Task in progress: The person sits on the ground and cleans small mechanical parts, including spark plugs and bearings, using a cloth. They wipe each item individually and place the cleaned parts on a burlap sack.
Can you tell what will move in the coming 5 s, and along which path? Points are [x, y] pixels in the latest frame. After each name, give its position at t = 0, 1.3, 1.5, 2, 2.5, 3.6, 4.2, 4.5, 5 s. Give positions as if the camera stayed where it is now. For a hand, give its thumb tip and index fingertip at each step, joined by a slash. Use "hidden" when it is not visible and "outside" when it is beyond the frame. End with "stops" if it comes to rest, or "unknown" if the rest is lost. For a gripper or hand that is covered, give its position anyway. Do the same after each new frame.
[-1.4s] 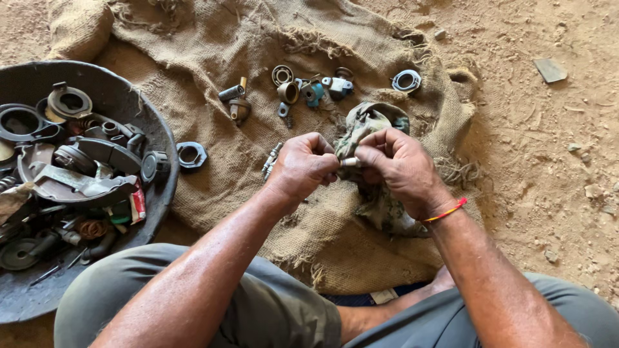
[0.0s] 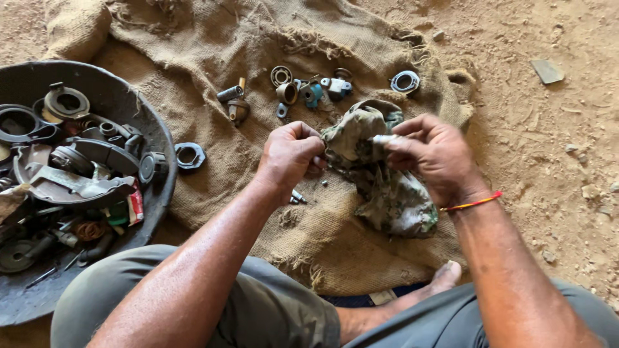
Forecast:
camouflage cloth rag: [379, 166] [378, 154] [378, 151] [376, 153] [375, 154] [397, 117] stops
white spark plug with dark threaded end: [381, 141] [358, 151] [355, 148] [360, 149] [358, 143] [322, 153] [321, 141] [329, 142] [341, 149]
tiny metal terminal nut: [324, 183] [324, 183] [324, 183] [324, 183] [324, 183] [324, 183] [329, 179] [347, 148] [355, 147]
left hand: [322, 146]/[319, 144] [343, 152]/[339, 147] [342, 145]/[334, 144] [336, 137]/[325, 150] [315, 127]/[318, 139] [314, 124]/[324, 134] [319, 140]/[324, 141] [328, 139]/[328, 143] [343, 150]/[337, 149]
right hand: [392, 138]/[394, 131] [374, 140]/[368, 149] [370, 140]/[363, 153] [356, 150]/[361, 148] [365, 141]/[361, 154] [338, 160]/[333, 151] [326, 177]/[331, 175] [355, 146]/[354, 141] [369, 146]/[361, 147]

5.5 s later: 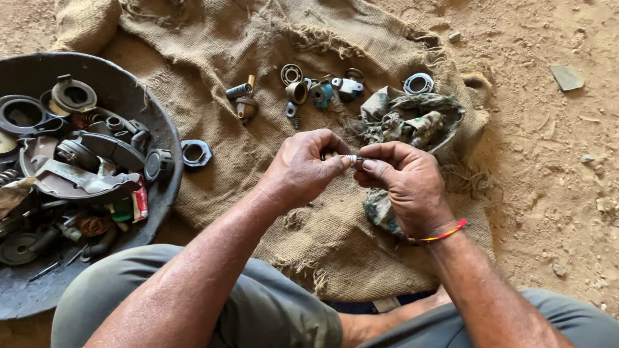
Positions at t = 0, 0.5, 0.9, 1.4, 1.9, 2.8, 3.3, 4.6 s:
white spark plug with dark threaded end: [344, 159] [345, 160] [346, 159] [345, 162] [346, 162] [348, 161] [355, 158] [336, 179]
left hand: [350, 161]/[344, 158] [348, 163]/[343, 159] [348, 159]/[343, 160] [345, 163]/[339, 163] [348, 161]/[343, 163] [348, 161]/[345, 162] [357, 158]/[357, 152] [339, 163]/[336, 162]
right hand: [368, 160]/[363, 155] [363, 158]/[357, 158] [370, 148]/[362, 161] [354, 163]/[360, 169] [358, 160]/[359, 168] [357, 162]/[357, 166] [369, 152]/[363, 170] [330, 183]/[331, 173]

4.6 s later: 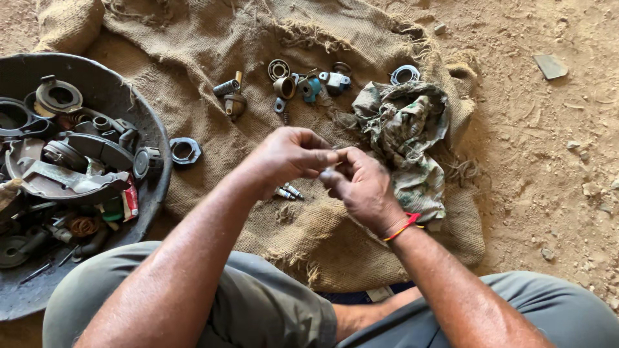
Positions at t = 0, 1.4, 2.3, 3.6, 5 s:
white spark plug with dark threaded end: [331, 171] [340, 185] hidden [333, 177] [333, 177]
spark plug with beige sleeve: hidden [319, 156] [321, 153] [333, 150] [344, 151]
left hand: [332, 155]/[330, 154] [287, 161]/[291, 159] [297, 157]/[301, 155] [325, 137]/[327, 137] [356, 159]/[356, 110]
right hand: [324, 175]/[326, 166] [342, 194]/[349, 180] [323, 157]/[328, 149] [338, 155]/[347, 153] [349, 160]/[331, 161]

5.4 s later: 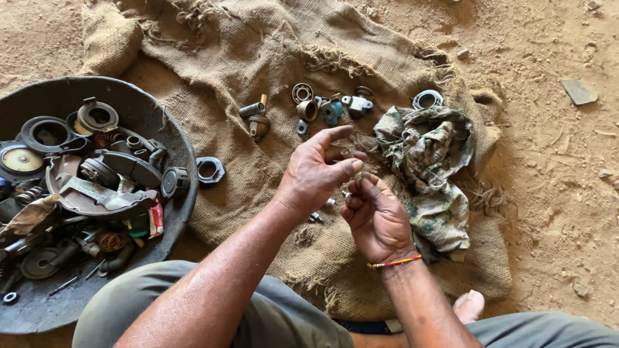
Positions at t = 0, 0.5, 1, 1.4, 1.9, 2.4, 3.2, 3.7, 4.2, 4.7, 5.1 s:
white spark plug with dark threaded end: [351, 201] [351, 201] [345, 203] [344, 215] [353, 193] [347, 182] [345, 180] stops
spark plug with beige sleeve: [356, 184] [341, 161] [335, 167] stops
curved metal brake shoe: [101, 197] [101, 197] [101, 197] [101, 197] [101, 197] [101, 197] [97, 172] [100, 134] [93, 140] stops
left hand: [360, 165]/[350, 128] [316, 127]/[299, 109] [297, 119]/[287, 105] [306, 157]/[297, 153] [302, 180]/[291, 164] [303, 151]/[292, 144] [98, 189]/[71, 173] [71, 156]/[46, 139] [118, 315]/[118, 268] [62, 234]/[59, 220] [132, 211]/[121, 200]
right hand: [370, 180]/[363, 175] [349, 174]/[349, 173] [338, 205]/[351, 197] [356, 187]/[359, 185] [346, 196]/[350, 188] [340, 204]/[354, 184] [336, 200]/[349, 181] stops

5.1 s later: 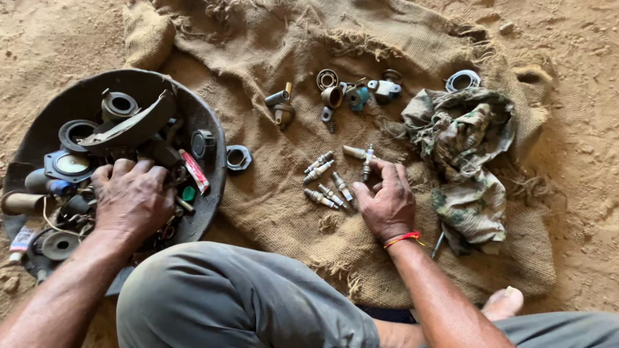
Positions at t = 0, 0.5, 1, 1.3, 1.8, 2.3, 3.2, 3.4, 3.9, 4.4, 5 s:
camouflage cloth rag: [462, 155] [462, 155] [462, 155] [462, 155] [462, 155] [454, 142] [468, 153] [433, 132] [432, 140] stops
white spark plug with dark threaded end: [368, 162] [370, 162] [372, 162] [359, 151] stops
grimy white spark plug: hidden hidden hidden hidden [160, 180] [350, 134] [374, 164] [376, 164] [378, 172] [375, 173] [373, 160]
left hand: [174, 190]/[165, 180] [180, 195]/[163, 182] [184, 200]/[169, 190] [186, 197]/[177, 186] [171, 189]/[155, 185] [335, 117]/[338, 118] [374, 156]/[371, 154] [375, 156]/[370, 161] [377, 156]/[375, 165] [385, 162]/[382, 163] [388, 152]/[383, 174]
right hand: [357, 185]/[372, 164] [358, 183]/[374, 162] [359, 183]/[375, 164] [347, 184]/[359, 147] [372, 162]/[375, 149] [451, 169]/[473, 144] [552, 115]/[542, 114] [412, 169]/[415, 166] [384, 185]/[386, 163] [383, 187]/[395, 184] [395, 175]/[397, 171]

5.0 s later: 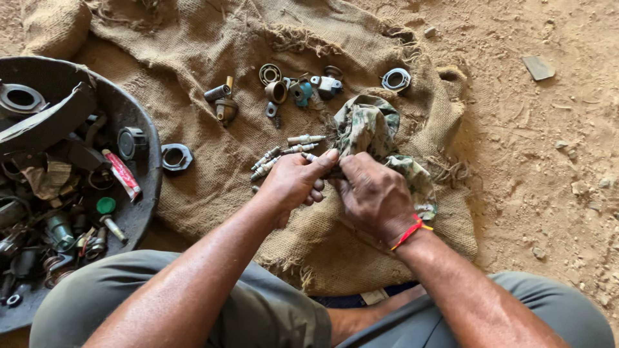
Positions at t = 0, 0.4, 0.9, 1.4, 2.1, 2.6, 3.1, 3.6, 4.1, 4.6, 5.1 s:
camouflage cloth rag: [375, 143] [373, 145] [366, 153] [387, 158] [375, 149] [371, 152] [366, 154] [377, 153] [371, 155] [375, 164] [379, 154]
grimy white spark plug: [319, 162] [317, 162] [326, 163] [332, 160] [320, 173] [335, 181] [343, 180] [314, 161] [322, 166] [322, 155] [317, 167]
left hand: [332, 154]/[328, 176] [334, 156]/[331, 179] [335, 164]/[330, 172] [327, 154]/[338, 159] [337, 182]/[331, 177] [344, 192]/[335, 163] [350, 186]/[343, 161] [316, 151]/[321, 165] [322, 151]/[321, 167] [307, 137]/[309, 153] [307, 141]/[304, 161]
right hand: [341, 176]/[343, 172] [331, 182]/[341, 180] [341, 166]/[319, 168] [438, 126]/[428, 130] [329, 172]/[328, 169] [342, 171]/[353, 168] [370, 154]/[372, 150] [325, 177]/[320, 167] [325, 173]/[328, 170] [389, 139]/[393, 130] [332, 183]/[340, 182]

